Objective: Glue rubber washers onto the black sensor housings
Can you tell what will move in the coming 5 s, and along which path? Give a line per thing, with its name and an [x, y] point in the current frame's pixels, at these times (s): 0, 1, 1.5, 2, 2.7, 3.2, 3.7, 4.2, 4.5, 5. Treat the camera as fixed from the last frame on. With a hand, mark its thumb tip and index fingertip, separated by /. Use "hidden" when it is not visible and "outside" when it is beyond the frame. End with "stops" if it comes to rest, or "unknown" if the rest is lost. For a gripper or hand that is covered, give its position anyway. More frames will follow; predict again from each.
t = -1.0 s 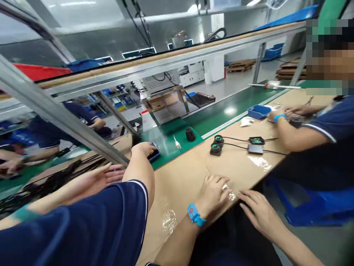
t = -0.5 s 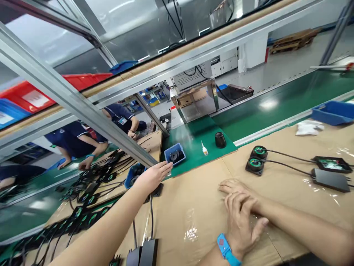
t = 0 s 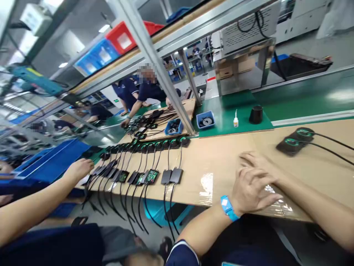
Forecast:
black sensor housing with cable and driver box: [184, 141] [179, 142] [184, 142] [197, 142] [213, 152] [214, 160] stops
black sensor housing with cable and driver box: [174, 143] [167, 143] [175, 144] [191, 148] [208, 165] [211, 175] stops
left hand: [275, 197]/[267, 176] [171, 145]/[170, 139] [179, 147]/[180, 143] [197, 153]/[197, 148] [212, 154]/[214, 145] [205, 137]/[204, 132] [169, 126]/[165, 123] [177, 126]/[176, 123] [174, 128]/[172, 123] [176, 130]/[175, 127]
right hand: [240, 163]/[239, 156] [174, 204]/[174, 206] [213, 166]/[210, 173] [258, 164]/[255, 169] [316, 174]/[312, 175] [243, 138]/[245, 136] [233, 131]/[237, 125] [232, 125]/[235, 122] [230, 125]/[232, 123] [230, 125]/[232, 122]

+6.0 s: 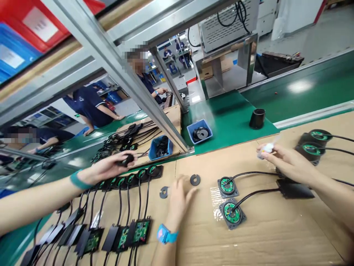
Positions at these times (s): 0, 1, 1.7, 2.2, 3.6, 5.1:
black sensor housing with cable and driver box: [232, 214] [232, 214] [232, 214] [231, 214] [238, 229] [237, 232]
white glue bottle with thin nozzle: [268, 149] [271, 153] [269, 154] [251, 179] [264, 185] [254, 190]
dark slotted rubber washer: [195, 180] [198, 191] stops
left hand: [192, 186]/[186, 177] [196, 188]/[199, 182] [202, 218]/[185, 201] [237, 219]/[224, 198] [240, 232]/[231, 215] [238, 233]/[231, 217]
right hand: [262, 154]/[257, 151] [266, 155]/[264, 152] [265, 156]/[263, 152] [249, 182]/[244, 179] [258, 176]/[263, 184] [240, 201]/[255, 198]

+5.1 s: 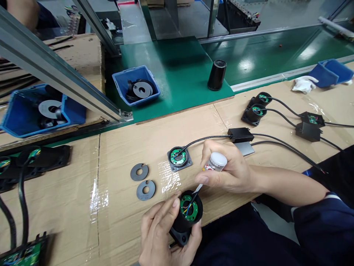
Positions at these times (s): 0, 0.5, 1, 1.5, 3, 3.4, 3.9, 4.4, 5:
black sensor housing with cable and driver box: [179, 157] [179, 157] [179, 157] [179, 157] [179, 157] [179, 157] [177, 165] stops
black sensor housing with cable and driver box: [188, 212] [187, 211] [188, 210] [188, 212] [188, 212] [187, 197] stops
white glue bottle with thin nozzle: [214, 164] [213, 163] [214, 164] [209, 165] [228, 176] [223, 129] [204, 122] [201, 128] [203, 128]
left hand: [188, 211]/[179, 201] [188, 210]/[178, 203] [189, 211]/[179, 202] [190, 214]/[179, 203] [188, 209]/[178, 198] [177, 201]/[167, 176] [181, 167]/[172, 154] [179, 169]/[172, 153] [179, 170]/[171, 152]
right hand: [191, 183]/[211, 173] [190, 184]/[209, 174] [190, 185]/[210, 174] [185, 188]/[207, 173] [214, 188]/[225, 181] [216, 114]/[220, 131] [196, 116]/[206, 131] [185, 136]/[206, 137] [186, 137]/[206, 137]

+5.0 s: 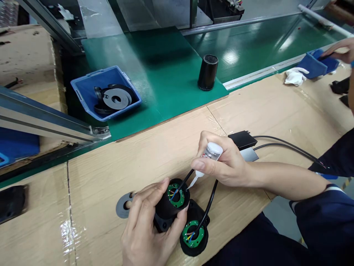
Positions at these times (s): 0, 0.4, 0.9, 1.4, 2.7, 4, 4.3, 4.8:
black sensor housing with cable and driver box: [174, 198] [174, 198] [174, 193] [177, 182] stops
black sensor housing with cable and driver box: [194, 233] [194, 233] [194, 233] [194, 233] [194, 234] [196, 226] [194, 224] [189, 229]
white glue bottle with thin nozzle: [209, 158] [212, 158] [216, 143] [174, 121] [115, 156] stops
dark slotted rubber washer: [138, 229] [138, 229] [138, 229] [138, 229] [174, 238] [200, 233] [197, 230] [191, 233]
left hand: [179, 200]/[167, 181] [182, 202]/[168, 180] [180, 200]/[168, 178] [101, 236]/[91, 228] [181, 245]/[156, 232] [199, 248]/[194, 217] [200, 254]/[194, 220] [188, 226]/[186, 206]
right hand: [186, 171]/[211, 163] [187, 176]/[210, 167] [202, 137]/[213, 147] [168, 132]/[167, 120] [212, 226]/[206, 202] outside/[215, 245] [208, 262]/[204, 238] [206, 264]/[209, 245]

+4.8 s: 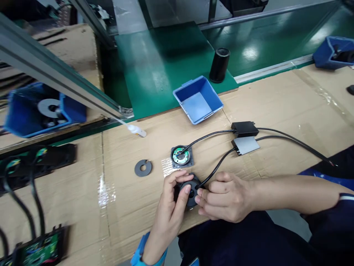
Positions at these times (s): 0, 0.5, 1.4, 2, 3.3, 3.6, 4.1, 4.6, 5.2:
dark slotted rubber washer: [143, 168] [143, 168] [143, 168] [143, 168] [184, 164] [184, 161] [181, 161] [182, 163] [180, 165]
left hand: [187, 187]/[187, 172] [187, 164]/[180, 146] [184, 167]/[183, 161] [153, 163]/[144, 153] [180, 168]/[185, 156] [180, 167]/[186, 148] [184, 153]/[189, 145] [188, 208]/[198, 198] [177, 192]/[178, 190]
right hand: [198, 212]/[202, 202] [200, 207]/[204, 203] [204, 203]/[213, 198] [202, 204]/[209, 202] [202, 203]/[207, 202] [189, 189]/[187, 164] [194, 175]/[187, 167] [200, 179]/[190, 170] [199, 183]/[189, 169]

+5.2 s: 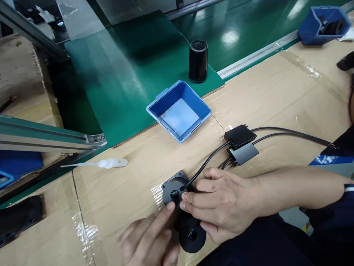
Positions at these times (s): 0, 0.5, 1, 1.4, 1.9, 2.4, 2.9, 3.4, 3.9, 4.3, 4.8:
black sensor housing with cable and driver box: [191, 233] [191, 233] [191, 233] [193, 230] [191, 228] [192, 225] [191, 226] [190, 228] [192, 229] [192, 227] [191, 226]
left hand: [174, 240]/[176, 233] [174, 214]/[179, 212] [187, 214]/[179, 200] [191, 234]/[189, 218] [202, 242]/[194, 216] [197, 235]/[192, 217] [195, 238]/[193, 220] [197, 241]/[194, 222] [208, 240]/[190, 219] [211, 249]/[189, 227] [196, 244]/[186, 213]
right hand: [199, 223]/[184, 205] [199, 218]/[185, 204] [196, 223]/[187, 203] [197, 224]/[189, 206] [196, 220]/[186, 204] [209, 251]/[207, 240] [210, 247]/[213, 240] [207, 254]/[210, 241] [210, 252]/[207, 239] [212, 249]/[208, 239] [210, 247]/[206, 239]

